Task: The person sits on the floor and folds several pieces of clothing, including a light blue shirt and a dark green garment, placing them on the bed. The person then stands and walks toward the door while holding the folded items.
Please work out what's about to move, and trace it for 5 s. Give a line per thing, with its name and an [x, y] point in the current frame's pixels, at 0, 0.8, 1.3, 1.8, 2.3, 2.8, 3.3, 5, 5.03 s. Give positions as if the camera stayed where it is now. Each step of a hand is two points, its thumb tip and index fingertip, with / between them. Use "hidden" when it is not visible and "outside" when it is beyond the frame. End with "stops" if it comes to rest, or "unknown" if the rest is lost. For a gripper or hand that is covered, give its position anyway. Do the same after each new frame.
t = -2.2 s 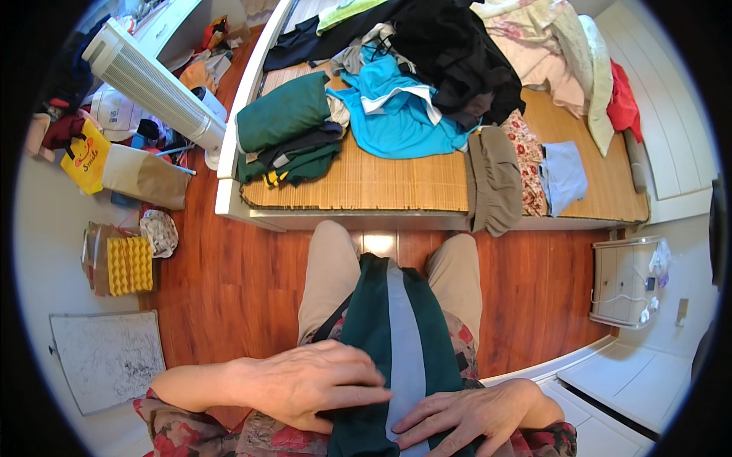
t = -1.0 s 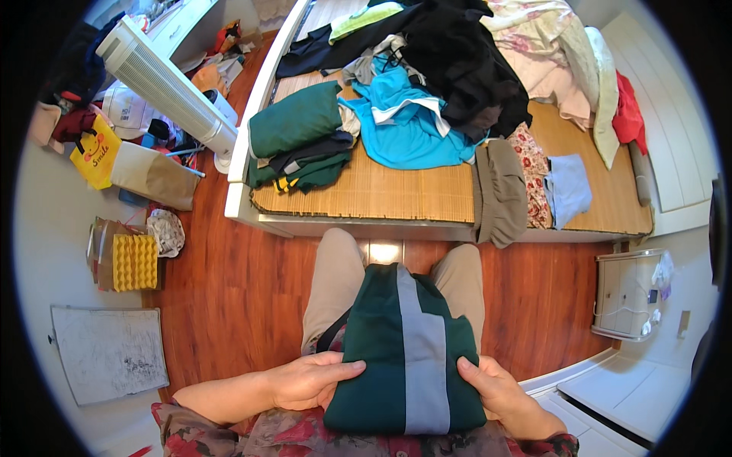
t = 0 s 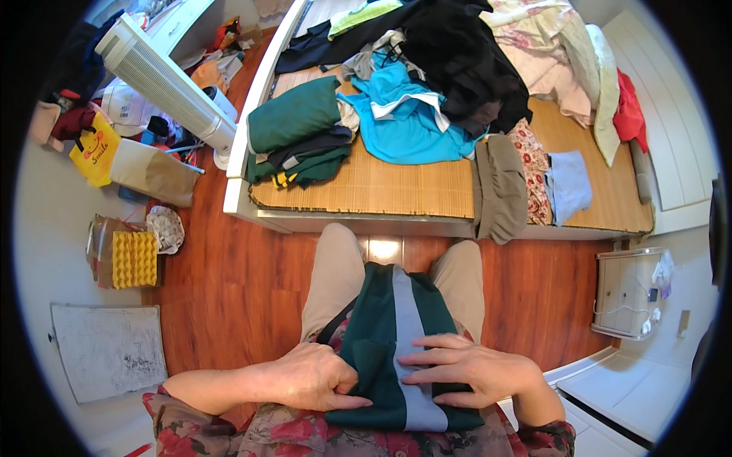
dark green garment with grey stripe: [400, 348] [401, 349] [407, 337] [412, 317] [438, 238] [401, 382] [388, 351] [357, 234] [341, 232]
left hand: [366, 404]/[322, 391] [360, 290]/[342, 309] [342, 335]/[395, 353] [367, 339]/[378, 331] [377, 225]/[392, 238] [332, 416]/[374, 418] [302, 402]/[322, 323] [280, 247]/[309, 265] [266, 243]/[298, 259]
right hand: [439, 399]/[410, 376] [439, 405]/[410, 381] [457, 364]/[415, 357] [444, 355]/[433, 326] [506, 240]/[483, 244] [529, 319]/[502, 325] [431, 344]/[381, 342] [421, 201]/[417, 210] [407, 192]/[409, 201]

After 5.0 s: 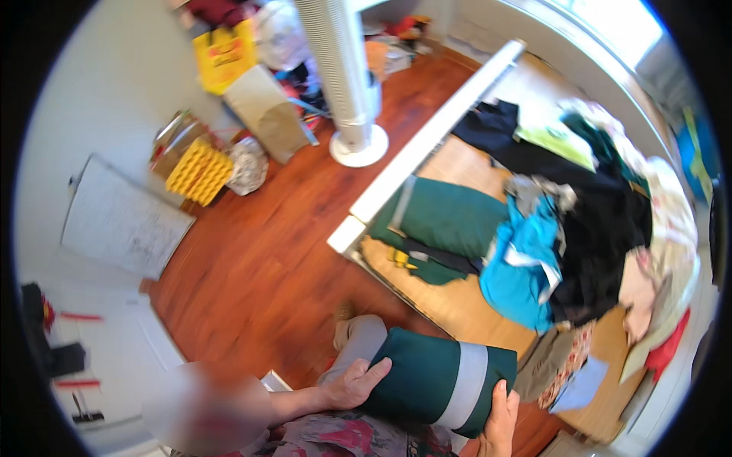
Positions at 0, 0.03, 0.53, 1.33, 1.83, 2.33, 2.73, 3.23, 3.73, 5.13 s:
dark green garment with grey stripe: [440, 380] [433, 377] [197, 288] [111, 300] [83, 329] [75, 352] [74, 370] [90, 384] [87, 384] [69, 370]
white door with black handle: [109, 354] [109, 354] [109, 354] [109, 354] [66, 370] [77, 380] [75, 383] [46, 295] [50, 267] [50, 267]
left hand: [381, 359]/[391, 377] [375, 355]/[388, 373] [200, 302]/[220, 319] [76, 320]/[88, 315] [78, 388]/[76, 396] [83, 388]/[82, 395] [84, 385]/[80, 382] [72, 341]/[69, 338] [84, 389]/[75, 372] [74, 385]/[73, 382]
right hand: [495, 387]/[485, 378] [493, 381]/[486, 372] [199, 282]/[184, 226] [107, 268]/[110, 275] [74, 306]/[78, 305] [66, 333]/[67, 329] [66, 356]/[68, 355] [78, 367]/[80, 366] [80, 366]/[82, 367] [61, 355]/[66, 352]

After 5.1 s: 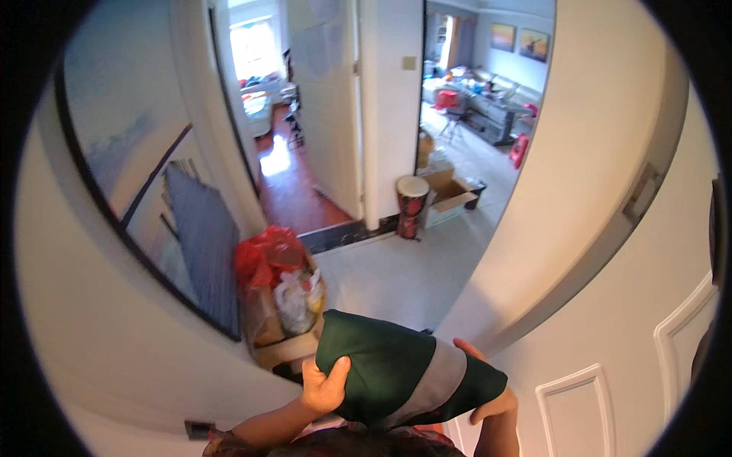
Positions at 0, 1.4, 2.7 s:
dark green garment with grey stripe: [400, 371] [423, 346] [506, 436]
left hand: [342, 354]/[353, 351] [353, 333]/[359, 325] [490, 387]/[495, 391]
right hand: [461, 425]/[453, 342] [495, 376]/[504, 365] outside/[549, 445]

